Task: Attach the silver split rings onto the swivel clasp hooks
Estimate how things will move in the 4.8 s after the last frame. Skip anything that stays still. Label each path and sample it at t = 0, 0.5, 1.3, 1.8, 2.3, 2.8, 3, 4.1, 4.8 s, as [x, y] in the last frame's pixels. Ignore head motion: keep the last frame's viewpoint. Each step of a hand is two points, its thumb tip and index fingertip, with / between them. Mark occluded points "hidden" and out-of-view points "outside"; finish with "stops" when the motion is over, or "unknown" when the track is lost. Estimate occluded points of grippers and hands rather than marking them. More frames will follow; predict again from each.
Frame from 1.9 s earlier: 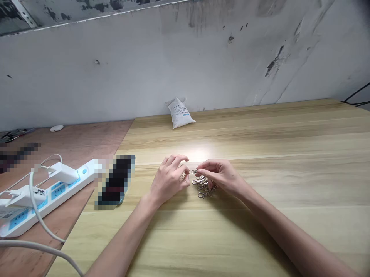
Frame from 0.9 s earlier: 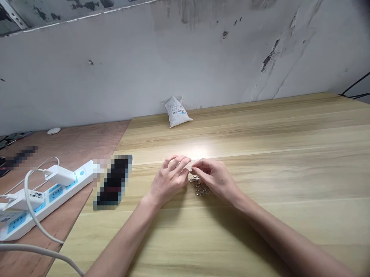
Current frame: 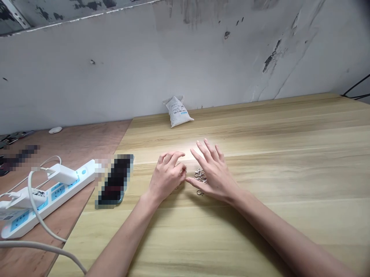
right hand: [188, 177]/[190, 152] [193, 170]/[193, 174] [196, 170]/[187, 166] [194, 170]/[186, 167] [192, 172]/[186, 167] [192, 173]/[187, 171] [193, 171]/[188, 169] [197, 172]/[196, 175] [200, 171]/[199, 174]

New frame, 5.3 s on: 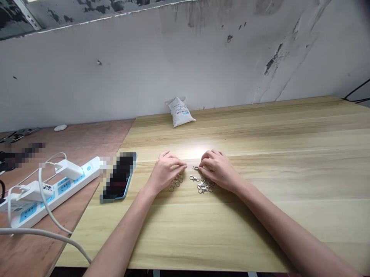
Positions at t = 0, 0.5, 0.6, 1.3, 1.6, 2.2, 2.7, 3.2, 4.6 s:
left hand: [186, 167]/[186, 168] [184, 167]/[187, 170] [185, 168]/[187, 170] [188, 171]/[187, 173] [187, 169]/[186, 171] [189, 172]/[188, 174] [193, 170]/[191, 172] [194, 169]/[193, 170] [187, 166]/[189, 165]
right hand: [199, 167]/[201, 170] [197, 169]/[197, 172] [196, 170]/[196, 172] [197, 168]/[197, 170] [197, 171]/[197, 173] [196, 169]/[197, 171] [192, 174]/[189, 169] [193, 169]/[188, 168] [196, 167]/[191, 169]

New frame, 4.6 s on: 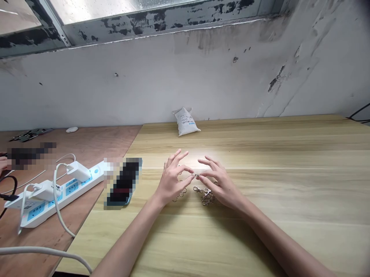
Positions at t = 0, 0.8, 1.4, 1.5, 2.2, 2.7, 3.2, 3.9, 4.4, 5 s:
silver swivel clasp hook: [197, 177] [196, 178] [176, 167] [175, 166] [178, 168] hidden hidden hidden hidden hidden
silver split ring: [194, 175] [193, 177] [178, 169] [179, 166] [181, 169] hidden hidden hidden hidden hidden
silver swivel clasp hook: [197, 189] [197, 189] [197, 189] [197, 189] [197, 190] [197, 188] [201, 182] [197, 178] hidden hidden
silver split ring: hidden hidden [181, 182] [181, 182] [184, 183] [185, 184] [191, 176] [193, 180] hidden hidden
left hand: [192, 175]/[193, 175] [192, 176]/[191, 178] [178, 166]/[178, 168] [178, 168]/[178, 167] [184, 181]/[185, 180] [186, 181]/[186, 181] [191, 177]/[193, 177] [192, 181]/[191, 182] [196, 183]/[194, 183] [196, 180]/[194, 177]
right hand: [200, 178]/[196, 179] [200, 179]/[198, 184] [208, 174]/[206, 176] [202, 183]/[202, 181] [203, 187]/[202, 192] [201, 189]/[202, 195] [203, 180]/[200, 182] [199, 177]/[198, 178] [194, 183]/[193, 180] [196, 181]/[191, 180]

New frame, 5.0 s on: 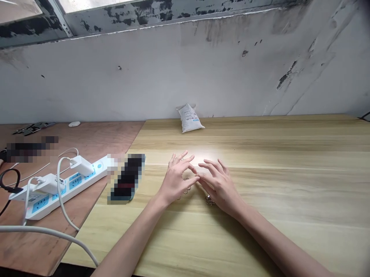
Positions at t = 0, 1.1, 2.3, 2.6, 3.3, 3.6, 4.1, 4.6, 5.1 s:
silver swivel clasp hook: hidden [216, 183] [208, 183] [203, 181] [203, 179] [202, 177] [202, 176] [200, 177] [180, 164]
silver split ring: hidden [187, 180] [190, 175] [192, 175] [201, 181] [200, 179] [194, 174] [189, 169] [185, 166]
left hand: [200, 177]/[198, 174] [188, 168]/[188, 170] [191, 173]/[194, 172] [191, 175]/[193, 177] [199, 184]/[199, 185] [201, 180]/[201, 180] [200, 175]/[200, 177] [200, 178]/[197, 177] [182, 165]/[183, 165]
right hand: [200, 178]/[194, 177] [210, 168]/[209, 172] [211, 182]/[212, 186] [207, 179]/[206, 183] [207, 178]/[203, 173] [202, 181]/[201, 176] [204, 177]/[199, 176] [204, 177]/[202, 179] [210, 172]/[206, 170]

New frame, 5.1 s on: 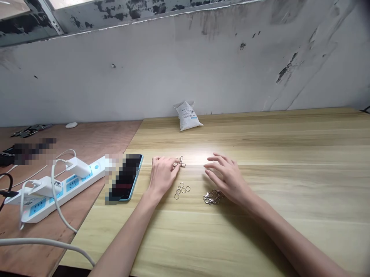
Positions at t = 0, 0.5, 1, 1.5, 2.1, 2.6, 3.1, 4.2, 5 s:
silver swivel clasp hook: [208, 195] [205, 192] [204, 185] [199, 182] [200, 177] [199, 175] [199, 175] [198, 177] [202, 173]
silver split ring: [182, 185] [182, 184] [183, 184] [191, 174] [192, 172] [195, 173] [195, 173] [195, 176] [198, 175]
left hand: [180, 164]/[181, 164] [185, 184]/[182, 187] [185, 183]/[183, 185] [191, 174]/[193, 176] [192, 171]/[192, 174] [193, 172]/[194, 174] [194, 173]/[194, 175] [192, 173]/[193, 176] [197, 176]/[199, 171]
right hand: [209, 171]/[205, 168] [207, 189]/[207, 193] [205, 183]/[207, 188] [201, 181]/[203, 184] [202, 176]/[205, 180] [202, 175]/[202, 177] [202, 175]/[202, 177] [202, 178]/[201, 182] [205, 171]/[203, 175]

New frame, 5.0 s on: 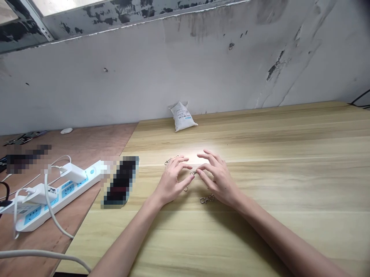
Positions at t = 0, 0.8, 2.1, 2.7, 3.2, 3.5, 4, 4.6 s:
silver swivel clasp hook: [195, 172] [194, 175] [181, 160] stops
silver split ring: [192, 174] [192, 176] [186, 160] stops
silver swivel clasp hook: hidden hidden [213, 188] [205, 185] [204, 184] [199, 182] [194, 177] [194, 173]
silver split ring: [183, 185] [183, 185] [183, 185] [185, 185] [184, 183] [183, 170] [186, 169] [191, 176]
left hand: [192, 175]/[193, 171] [189, 175]/[192, 178] [175, 166]/[178, 163] [186, 184]/[187, 185] [186, 184]/[186, 187] [184, 171]/[183, 168] [185, 171]/[187, 171] [190, 178]/[189, 179]
right hand: [199, 171]/[198, 174] [198, 172]/[198, 178] [205, 174]/[203, 175] [214, 184]/[215, 189] [212, 188]/[212, 191] [203, 183]/[204, 190] [197, 176]/[196, 178] [199, 172]/[197, 170]

